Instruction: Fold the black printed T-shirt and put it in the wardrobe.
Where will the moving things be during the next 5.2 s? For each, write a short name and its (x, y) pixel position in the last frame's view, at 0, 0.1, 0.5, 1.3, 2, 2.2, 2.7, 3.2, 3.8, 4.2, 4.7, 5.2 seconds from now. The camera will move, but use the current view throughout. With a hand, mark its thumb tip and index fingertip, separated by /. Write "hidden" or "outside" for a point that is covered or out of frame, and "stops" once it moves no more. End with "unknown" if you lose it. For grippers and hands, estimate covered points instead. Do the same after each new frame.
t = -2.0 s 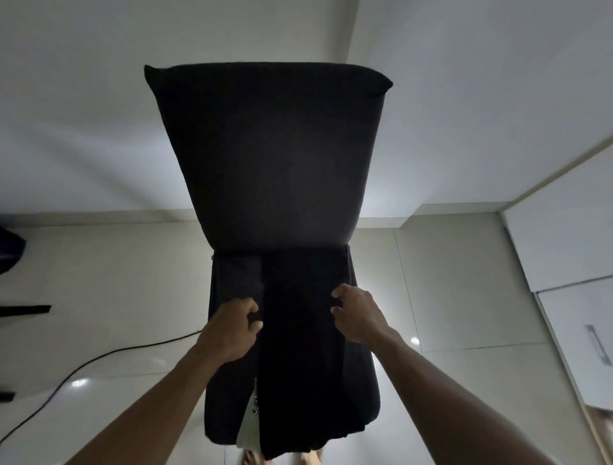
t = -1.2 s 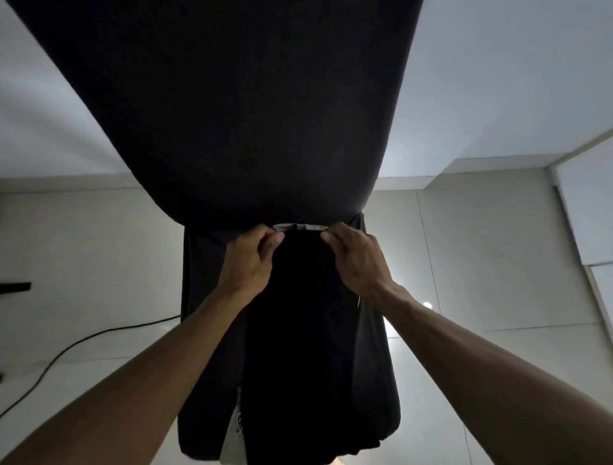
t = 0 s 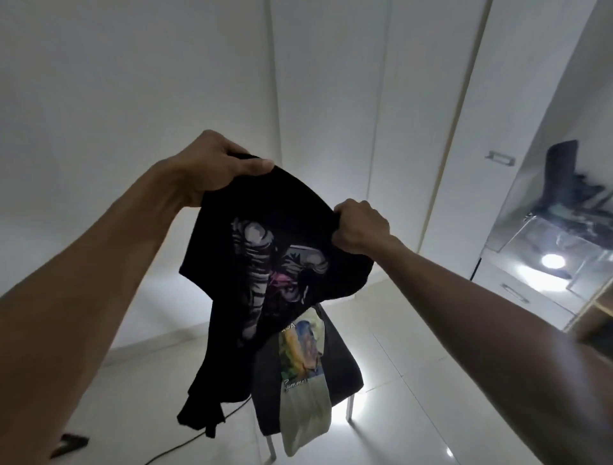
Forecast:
black T-shirt with cat print: (270, 273) (273, 265) (347, 285) (355, 275) (311, 309) (333, 304) (304, 264) (278, 326) (326, 301) (283, 323) (267, 338) (329, 366)
left hand: (274, 166)/(269, 174) (268, 140)/(264, 154) (359, 188)/(337, 181) (330, 197)/(273, 122) (306, 229)/(303, 216) (313, 195)/(317, 195) (260, 146)/(262, 145) (198, 180)/(192, 181) (273, 245)/(264, 233) (226, 248)/(198, 250) (196, 284)/(163, 287) (200, 316)/(193, 314)
right hand: (342, 236)/(335, 226) (356, 214)/(348, 203) (352, 130)/(337, 106) (364, 167)/(354, 172) (345, 173)/(329, 161) (320, 154)/(307, 146) (319, 258)/(312, 255) (306, 263)/(299, 256) (317, 251)/(303, 240) (343, 267)/(335, 257) (349, 277)/(363, 265) (404, 279)/(410, 276)

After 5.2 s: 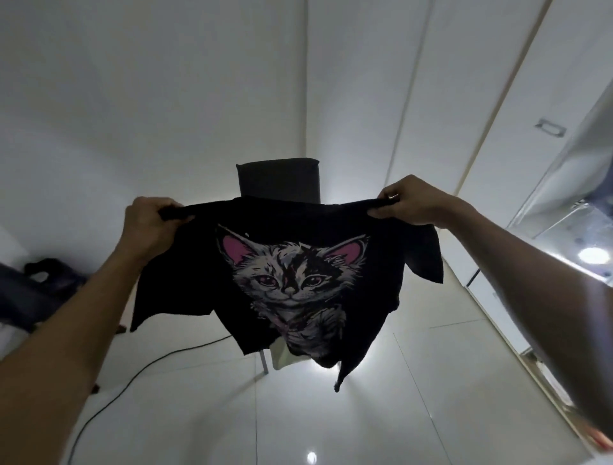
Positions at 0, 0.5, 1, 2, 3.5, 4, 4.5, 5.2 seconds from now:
black T-shirt with cat print: (289, 276) (318, 329) (295, 319) (295, 290) (291, 293) (294, 300) (287, 297) (288, 296)
left hand: (191, 219)/(186, 216) (190, 301)/(195, 300) (221, 309)/(223, 309) (244, 270)/(242, 271) (271, 292)/(278, 283) (241, 325)/(254, 314) (249, 315)/(251, 315) (254, 311)/(258, 304)
right hand: (370, 215)/(378, 215) (397, 271)/(397, 265) (372, 283)/(366, 283) (331, 254)/(329, 252) (287, 313)/(299, 312) (238, 340)/(256, 342) (244, 328)/(254, 330) (261, 323)/(267, 325)

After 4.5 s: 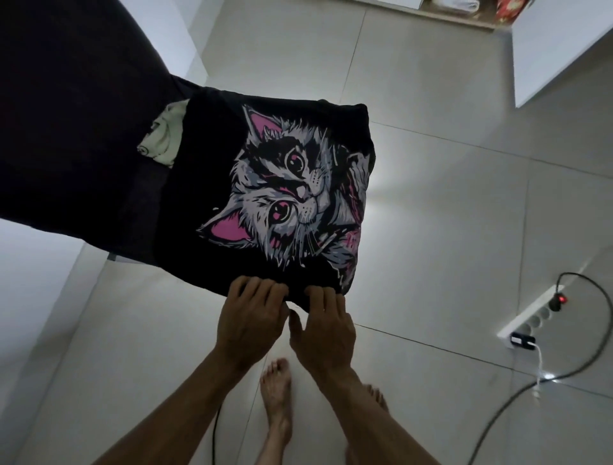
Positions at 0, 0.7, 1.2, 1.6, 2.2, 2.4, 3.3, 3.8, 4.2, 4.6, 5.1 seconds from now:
black T-shirt with cat print: (278, 197) (285, 189) (291, 174) (292, 171) (263, 165) (259, 168) (264, 170) (269, 169) (267, 169) (243, 159) (259, 165)
left hand: (282, 296)/(280, 293) (278, 281)/(273, 267) (212, 204)/(222, 204) (217, 124)/(228, 126) (196, 204)/(174, 206) (175, 218)/(166, 207) (216, 164)/(201, 168) (210, 113)/(190, 116) (214, 107)/(205, 107) (162, 145)/(162, 110) (194, 170)/(181, 172)
right hand: (292, 315)/(306, 296) (310, 276)/(318, 266) (384, 266)/(372, 262) (401, 200)/(397, 195) (259, 167)/(277, 160) (259, 165)/(278, 168) (234, 115)/(244, 125) (251, 122)/(261, 125) (257, 123)/(261, 121) (241, 137)/(234, 131) (253, 171)/(268, 157)

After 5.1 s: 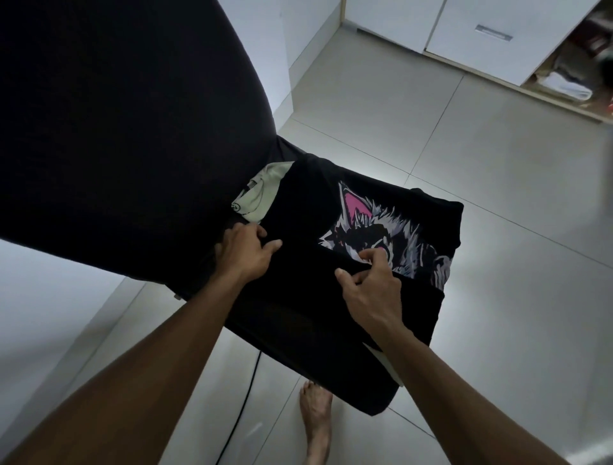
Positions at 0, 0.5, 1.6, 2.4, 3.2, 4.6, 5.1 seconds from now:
black T-shirt with cat print: (345, 254) (347, 256) (352, 256) (385, 260) (381, 252) (370, 274) (356, 263)
left hand: (279, 240)/(265, 236) (287, 224)/(284, 221) (395, 282)/(381, 250) (434, 265)/(415, 232) (456, 200)/(447, 195) (301, 254)/(316, 245) (297, 201)/(290, 198)
right hand: (341, 266)/(358, 252) (350, 264)/(354, 257) (419, 295)/(429, 296) (466, 251)/(463, 233) (463, 217)/(471, 208) (453, 340)/(454, 312) (395, 236)/(393, 214)

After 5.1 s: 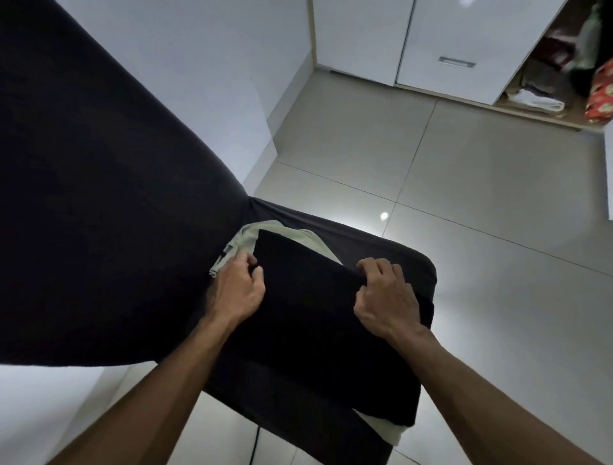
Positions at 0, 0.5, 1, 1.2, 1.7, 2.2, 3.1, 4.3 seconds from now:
black T-shirt with cat print: (326, 321) (321, 320) (324, 316) (323, 311) (317, 309) (315, 315) (309, 314) (314, 312)
left hand: (262, 266)/(256, 263) (262, 241)/(261, 248) (269, 233)/(261, 231) (271, 224)/(254, 226) (279, 348)/(266, 331) (276, 323)/(269, 315) (257, 269)/(252, 272) (256, 277)/(252, 285)
right hand: (362, 289)/(359, 266) (356, 277)/(360, 278) (367, 286)/(377, 278) (358, 284)/(365, 265) (300, 341)/(306, 325) (275, 353)/(286, 312) (301, 311)/(309, 274) (292, 323)/(296, 308)

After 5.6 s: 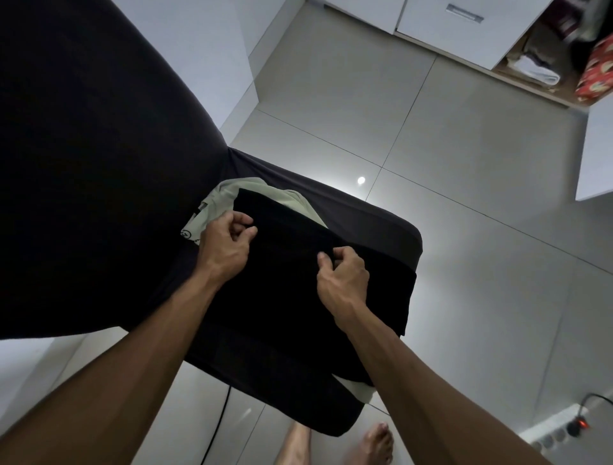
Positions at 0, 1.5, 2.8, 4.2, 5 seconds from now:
black T-shirt with cat print: (302, 283) (316, 285) (395, 329) (363, 307) (310, 291)
left hand: (254, 225)/(251, 221) (291, 320)/(285, 348) (470, 375)/(442, 374) (321, 356)/(327, 352) (215, 293)/(216, 296)
right hand: (325, 249)/(327, 252) (371, 255)/(371, 241) (472, 341)/(454, 332) (377, 266)/(373, 265) (261, 221)/(272, 222)

